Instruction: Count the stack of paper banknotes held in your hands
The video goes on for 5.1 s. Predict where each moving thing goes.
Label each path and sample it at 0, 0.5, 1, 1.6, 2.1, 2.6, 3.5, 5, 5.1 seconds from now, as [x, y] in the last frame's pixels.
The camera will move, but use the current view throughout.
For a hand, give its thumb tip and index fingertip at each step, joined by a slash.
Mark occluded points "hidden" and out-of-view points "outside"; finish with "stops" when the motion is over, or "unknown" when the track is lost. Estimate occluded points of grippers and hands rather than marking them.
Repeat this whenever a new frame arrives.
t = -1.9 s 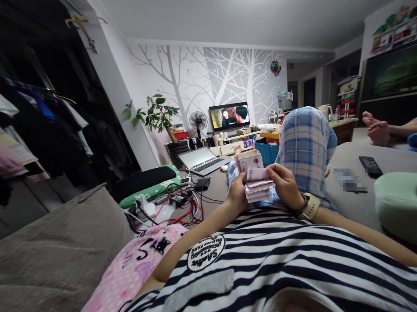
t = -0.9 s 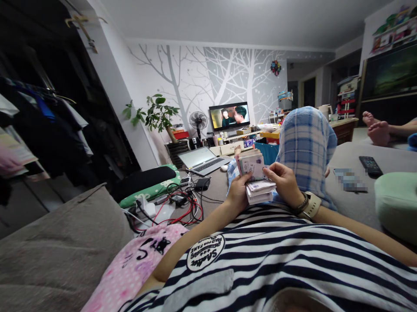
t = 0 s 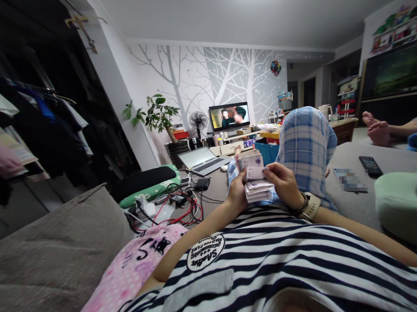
left hand: [249, 166]/[256, 164] [248, 167]/[255, 164] [249, 165]/[257, 164] [251, 168]/[255, 167] [252, 163]/[255, 164] [253, 163]/[256, 166] [253, 165]/[254, 171] [256, 172]/[256, 171] [254, 169]/[256, 169]

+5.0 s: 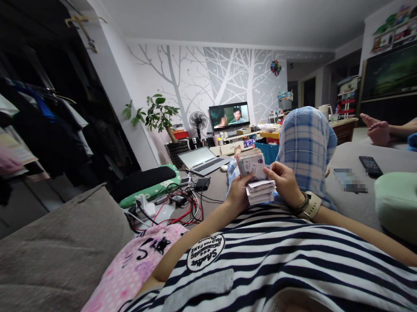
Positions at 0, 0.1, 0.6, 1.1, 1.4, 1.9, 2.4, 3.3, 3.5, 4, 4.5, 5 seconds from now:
left hand: [256, 172]/[256, 170] [254, 169]/[256, 169] [250, 166]/[256, 164] [250, 163]/[257, 164] [250, 162]/[256, 164] [249, 163]/[255, 165] [253, 170]/[253, 170] [250, 164]/[255, 165] [250, 165]/[255, 164] [250, 165]/[255, 166] [249, 167]/[254, 164] [255, 171]/[253, 170]
right hand: [260, 167]/[270, 176] [260, 168]/[271, 178] [262, 169]/[265, 176] [264, 167]/[265, 176] [263, 168]/[265, 175] [266, 169]/[266, 178] [259, 172]/[268, 169] [263, 168]/[265, 176] [263, 168]/[265, 176] [264, 167]/[266, 178] [270, 166]/[265, 181] [258, 171]/[268, 168]

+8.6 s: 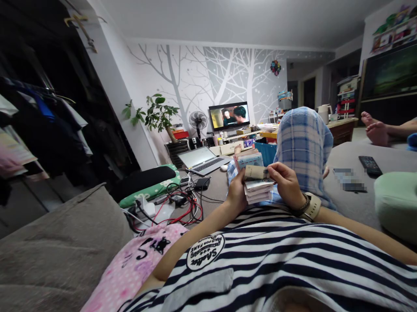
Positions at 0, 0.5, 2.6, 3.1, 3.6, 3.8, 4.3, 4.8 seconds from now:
right hand: [266, 167]/[267, 175] [266, 169]/[267, 177] [262, 175]/[268, 183] [265, 164]/[274, 172] [266, 168]/[274, 177] [268, 169]/[270, 175] [269, 170]/[270, 176] [266, 168]/[271, 179]

